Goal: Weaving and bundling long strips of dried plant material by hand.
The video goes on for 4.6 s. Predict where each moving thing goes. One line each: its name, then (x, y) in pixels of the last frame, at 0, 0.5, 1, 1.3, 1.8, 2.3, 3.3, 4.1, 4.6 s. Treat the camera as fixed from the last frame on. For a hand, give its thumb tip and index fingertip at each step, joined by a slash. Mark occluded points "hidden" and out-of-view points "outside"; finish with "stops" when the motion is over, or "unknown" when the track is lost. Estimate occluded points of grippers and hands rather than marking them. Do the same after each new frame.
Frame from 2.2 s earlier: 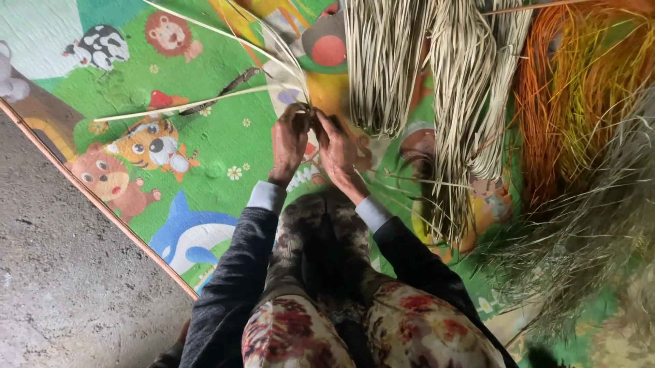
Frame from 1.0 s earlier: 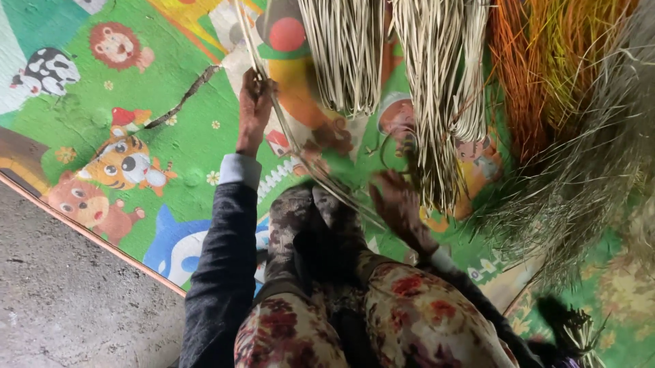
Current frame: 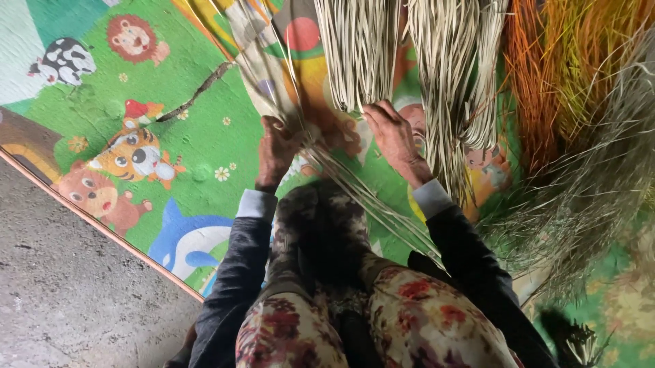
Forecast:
small woven bunch of pale dried strips: (305, 143) (309, 136) (310, 136) (313, 133) (294, 112) (284, 108) (283, 114) (282, 104) (286, 105)
single pale dried strip: (360, 104) (293, 91) (257, 138) (237, 151) (222, 131) (218, 128) (209, 143) (215, 130) (216, 132)
left hand: (305, 131)/(282, 123) (275, 104)/(276, 83) (296, 145)/(288, 138) (317, 144)/(301, 134) (271, 127)/(255, 112) (272, 112)/(265, 98) (279, 113)/(275, 100) (282, 106)/(284, 102) (285, 105)/(285, 105)
right hand: (365, 115)/(363, 110) (319, 114)/(310, 114) (320, 130)/(315, 126) (326, 136)/(319, 129) (293, 103)/(293, 103) (299, 90)/(301, 90) (294, 130)/(295, 130) (293, 103)/(290, 100) (292, 121)/(296, 116)

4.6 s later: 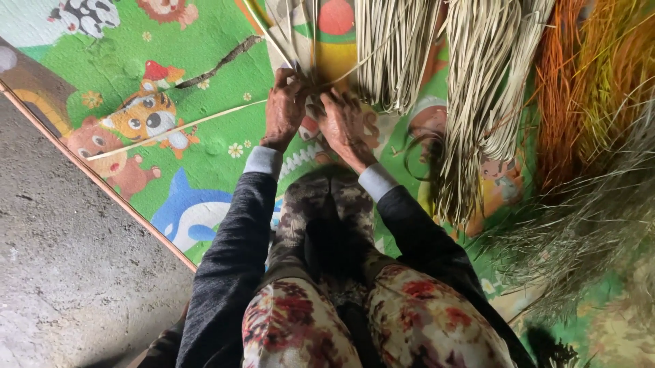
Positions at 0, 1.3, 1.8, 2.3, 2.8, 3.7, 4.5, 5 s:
right hand: (313, 106)/(319, 102) (304, 80)/(306, 82) (314, 88)/(304, 76) (312, 99)/(311, 95) (317, 102)/(315, 107) (324, 97)/(324, 98) (305, 61)/(306, 65) (321, 91)/(324, 84)

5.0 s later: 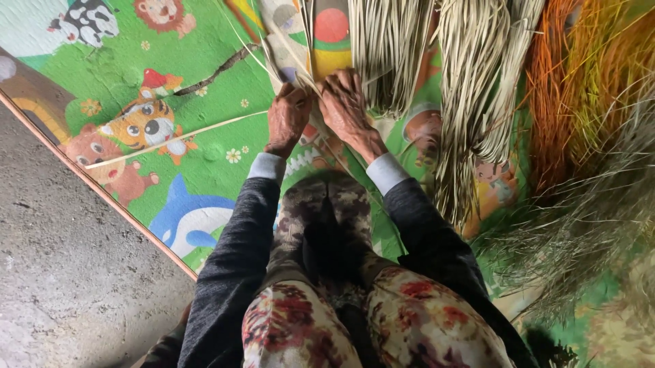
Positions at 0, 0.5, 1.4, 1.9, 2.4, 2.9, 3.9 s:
small woven bunch of pale dried strips: (311, 92) (311, 93) (307, 96) (306, 95) (303, 101) (301, 100) (305, 107)
single pale dried strip: (241, 118) (240, 118) (240, 114) (243, 152) (331, 126) (325, 137) (315, 215)
left hand: (311, 96)/(307, 101) (309, 95)/(308, 100) (309, 99)/(308, 101) (309, 99)/(308, 101) (298, 100)/(302, 101) (300, 92)/(306, 94) (209, 47)/(205, 10)
right hand: (320, 97)/(323, 90) (321, 101)/(323, 101) (470, 183)/(499, 154) (330, 131)/(326, 115) (323, 102)/(328, 111) (314, 92)/(308, 101) (309, 113)/(309, 119)

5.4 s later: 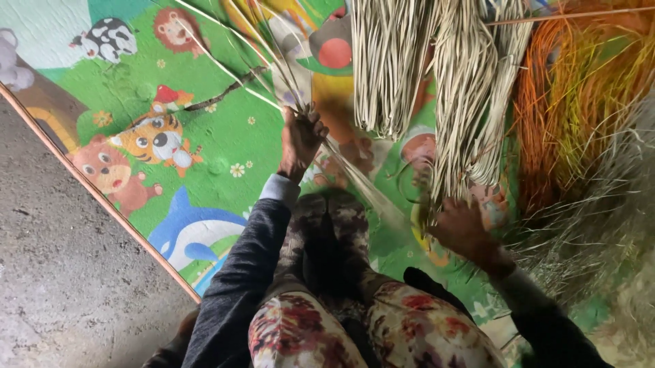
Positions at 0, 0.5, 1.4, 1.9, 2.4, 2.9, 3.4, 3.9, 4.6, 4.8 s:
small woven bunch of pale dried strips: (310, 123) (312, 119) (315, 121) (322, 106) (320, 106) (316, 107) (312, 109) (315, 109) (314, 117) (315, 119)
left hand: (283, 103)/(311, 100) (297, 114)/(311, 98) (287, 68)/(297, 73) (283, 76)/(287, 83) (303, 115)/(301, 102) (310, 113)/(309, 105) (304, 107)/(300, 107) (300, 92)/(314, 86) (300, 92)/(304, 91) (305, 97)/(308, 96)
right hand: (429, 220)/(439, 220) (319, 117)/(325, 120) (321, 126)/(322, 131) (322, 109)/(327, 105) (324, 108)/(324, 109) (320, 112)/(318, 112) (318, 119)/(319, 117) (321, 120)/(323, 117) (420, 241)/(417, 232) (413, 262)/(413, 242)

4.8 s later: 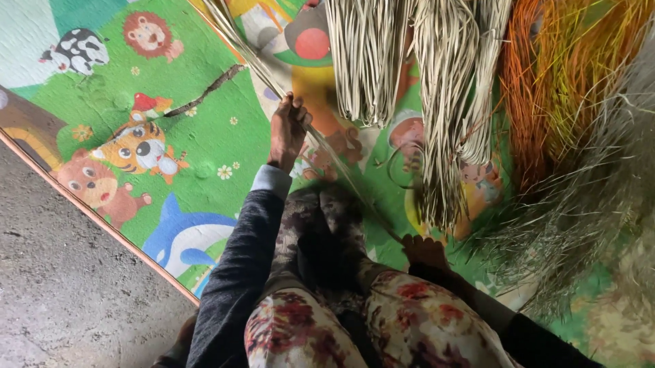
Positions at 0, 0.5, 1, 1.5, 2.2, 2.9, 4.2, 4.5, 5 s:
small woven bunch of pale dried strips: (299, 119) (301, 124) (302, 117) (297, 119) (236, 163) (247, 201) (293, 116) stops
single pale dried strip: hidden hidden hidden hidden hidden (279, 172) (232, 123) (238, 128) (238, 129)
left hand: (285, 97)/(288, 96) (300, 109)/(296, 107) (307, 106)/(305, 111) (305, 111)/(279, 99) (240, 155)/(205, 146) (261, 180)/(263, 169) (293, 133)/(281, 115) (302, 115)/(288, 111) (297, 114)/(289, 109)
right hand: (411, 255)/(409, 235) (391, 121)/(394, 116) (371, 108)/(381, 106) (371, 106)/(381, 105) (307, 164)/(310, 153) (287, 179)/(288, 178) (303, 116)/(298, 114) (304, 114)/(298, 110) (301, 110)/(294, 108)

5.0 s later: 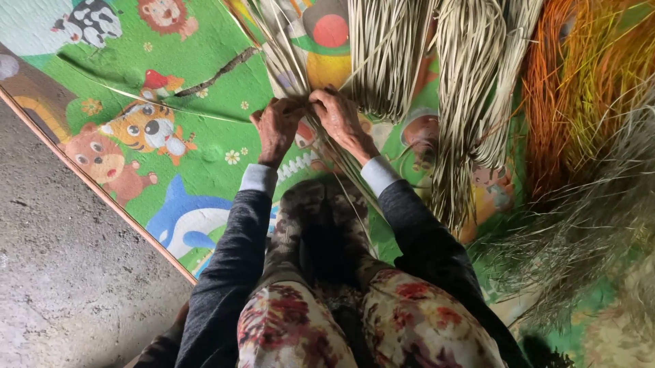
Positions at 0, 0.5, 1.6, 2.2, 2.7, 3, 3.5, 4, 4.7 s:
right hand: (315, 105)/(308, 102) (318, 102)/(310, 99) (318, 105)/(310, 101) (405, 72)/(401, 87) (459, 54)/(486, 56) (313, 125)/(313, 125) (315, 127)/(314, 121) (309, 115)/(310, 114) (301, 102)/(301, 104)

